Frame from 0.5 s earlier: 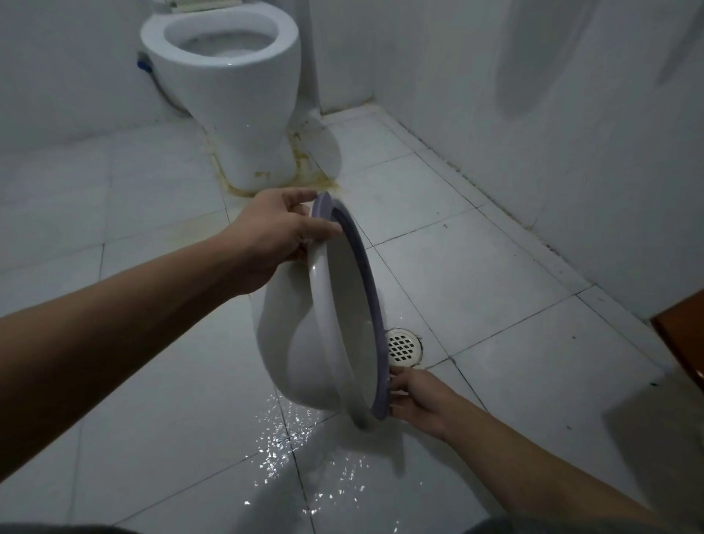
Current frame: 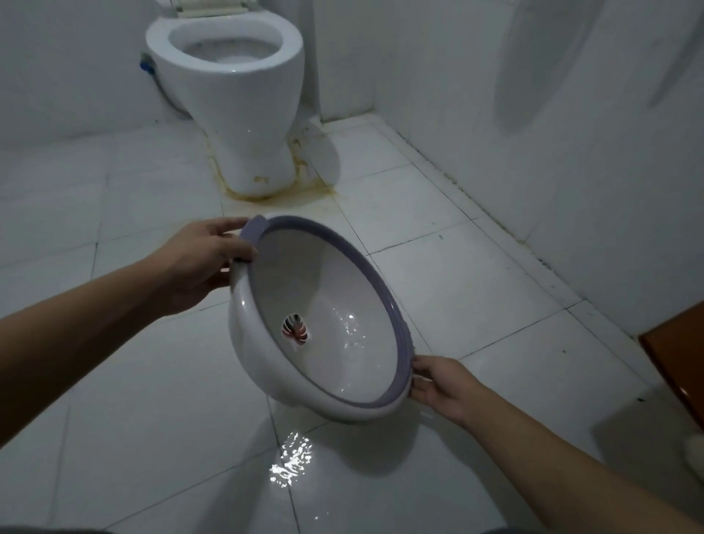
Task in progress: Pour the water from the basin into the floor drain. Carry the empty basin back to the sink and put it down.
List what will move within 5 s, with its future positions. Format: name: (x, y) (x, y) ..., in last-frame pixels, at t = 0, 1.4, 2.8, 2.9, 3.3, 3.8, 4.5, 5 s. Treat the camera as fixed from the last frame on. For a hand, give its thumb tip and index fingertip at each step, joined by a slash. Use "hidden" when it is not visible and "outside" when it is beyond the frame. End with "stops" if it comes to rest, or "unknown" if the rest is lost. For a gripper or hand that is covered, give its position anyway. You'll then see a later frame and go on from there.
left hand: (252, 257)/(259, 224) (215, 284)/(239, 303) unknown
right hand: (410, 369)/(397, 360) (422, 265)/(409, 286) unknown

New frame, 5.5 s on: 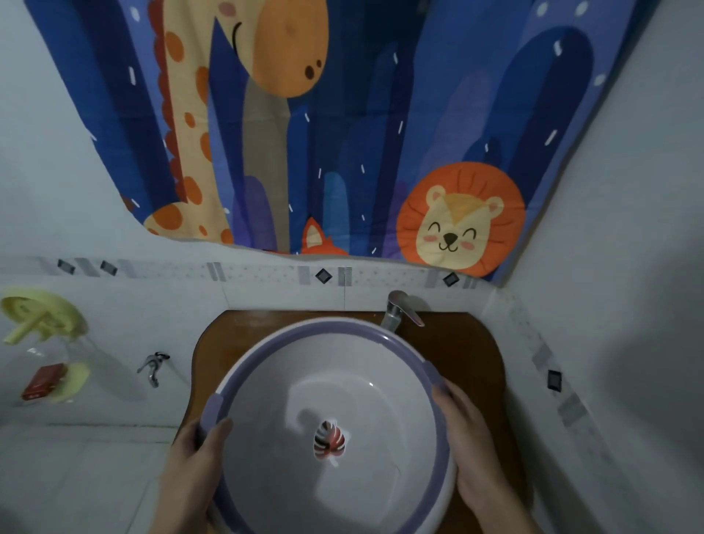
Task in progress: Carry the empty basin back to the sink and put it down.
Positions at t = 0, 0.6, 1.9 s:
white plastic basin with purple rim: (330, 438) (337, 440) (342, 422)
left hand: (228, 420)/(217, 423) (263, 403)/(250, 404) (279, 361)/(266, 362)
right hand: (427, 385)/(426, 379) (417, 401)/(409, 415) (413, 374)/(417, 383)

